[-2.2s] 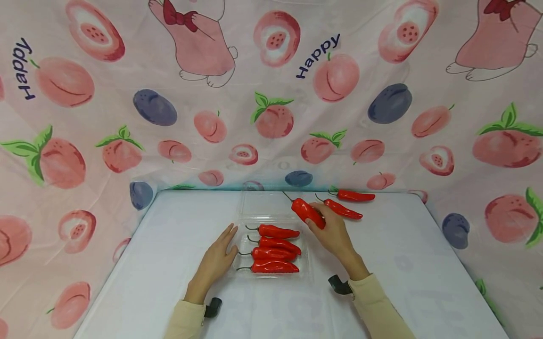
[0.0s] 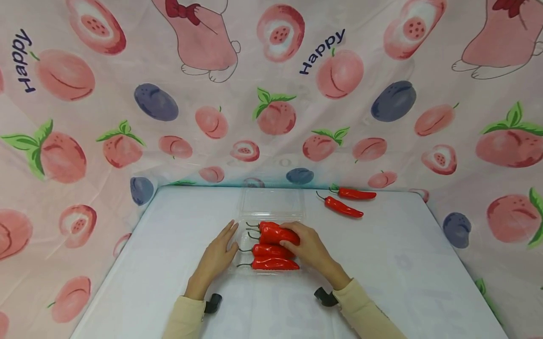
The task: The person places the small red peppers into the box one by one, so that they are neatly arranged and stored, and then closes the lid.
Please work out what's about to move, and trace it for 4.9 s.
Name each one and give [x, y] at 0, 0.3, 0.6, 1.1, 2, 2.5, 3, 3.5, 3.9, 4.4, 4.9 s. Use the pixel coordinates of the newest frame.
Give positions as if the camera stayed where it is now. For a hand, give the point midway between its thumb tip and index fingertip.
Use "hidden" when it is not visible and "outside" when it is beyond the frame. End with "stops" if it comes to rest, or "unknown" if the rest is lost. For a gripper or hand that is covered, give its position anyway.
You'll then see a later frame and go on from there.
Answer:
right hand: [282, 235] [282, 236] [282, 237] [284, 236] [296, 222] [309, 215] [320, 209] [330, 207] [339, 205] [347, 206] [353, 210]

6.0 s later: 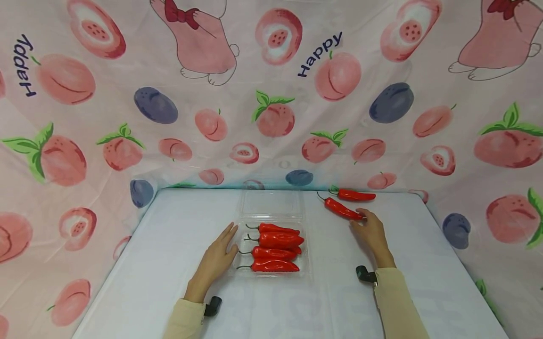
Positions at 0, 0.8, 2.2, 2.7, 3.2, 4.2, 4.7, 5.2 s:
red chili pepper: [342, 209] [339, 209] [335, 211] [336, 210] [337, 207] [332, 195] [324, 196] [310, 202]
right hand: [356, 216] [355, 217] [356, 219] [356, 218] [357, 215] [355, 205] [347, 205] [334, 209]

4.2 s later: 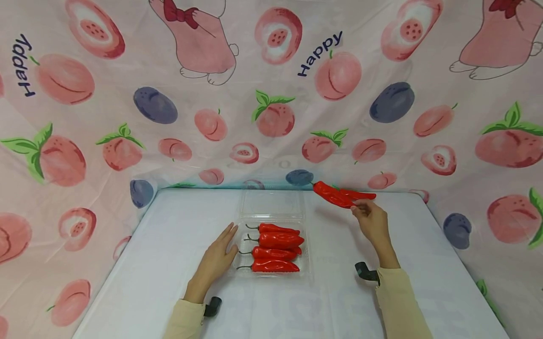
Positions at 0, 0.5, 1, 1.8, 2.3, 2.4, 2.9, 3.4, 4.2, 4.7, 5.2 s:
red chili pepper: [333, 195] [324, 196] [310, 202] [292, 218] [283, 222] stops
right hand: [355, 206] [347, 205] [334, 209] [318, 221] [308, 224] [307, 225] [305, 226] [306, 227] [306, 225] [317, 221] [331, 215]

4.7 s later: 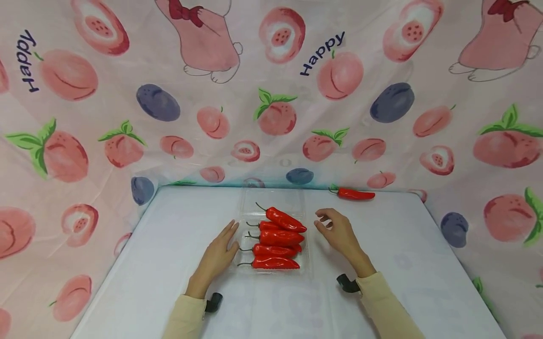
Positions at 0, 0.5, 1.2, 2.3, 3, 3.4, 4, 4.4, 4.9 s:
red chili pepper: [355, 194] [355, 194] [355, 194] [355, 194] [352, 195] [351, 195] [349, 198] [349, 202] [349, 205]
right hand: [317, 219] [331, 213] [350, 207] [354, 197] [351, 195] [351, 195] [350, 197] [349, 202] [348, 205]

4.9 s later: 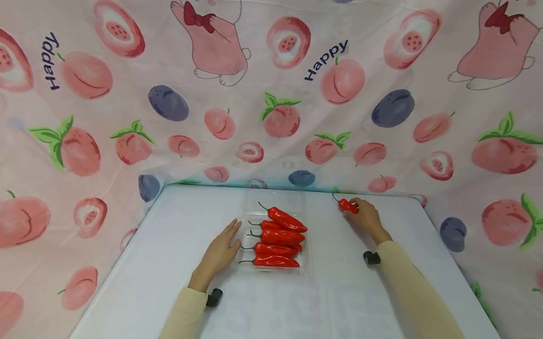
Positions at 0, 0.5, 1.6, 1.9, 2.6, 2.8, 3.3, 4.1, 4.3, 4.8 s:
red chili pepper: [350, 206] [346, 208] [341, 209] [338, 209] [335, 210] [333, 211] [326, 214] [311, 221] [307, 224] [300, 228]
right hand: [349, 208] [347, 209] [340, 207] [337, 208] [333, 209] [332, 209] [324, 214] [308, 221] [305, 223] [299, 230]

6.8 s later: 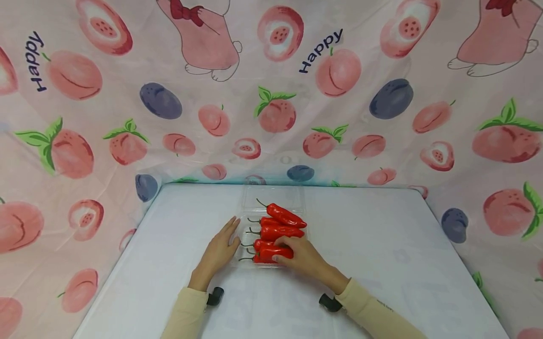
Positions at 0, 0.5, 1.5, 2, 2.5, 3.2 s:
red chili pepper: [286, 216] [286, 216] [286, 216] [283, 216] [279, 221] [279, 226]
right hand: [276, 252] [277, 253] [291, 224] [287, 223] stops

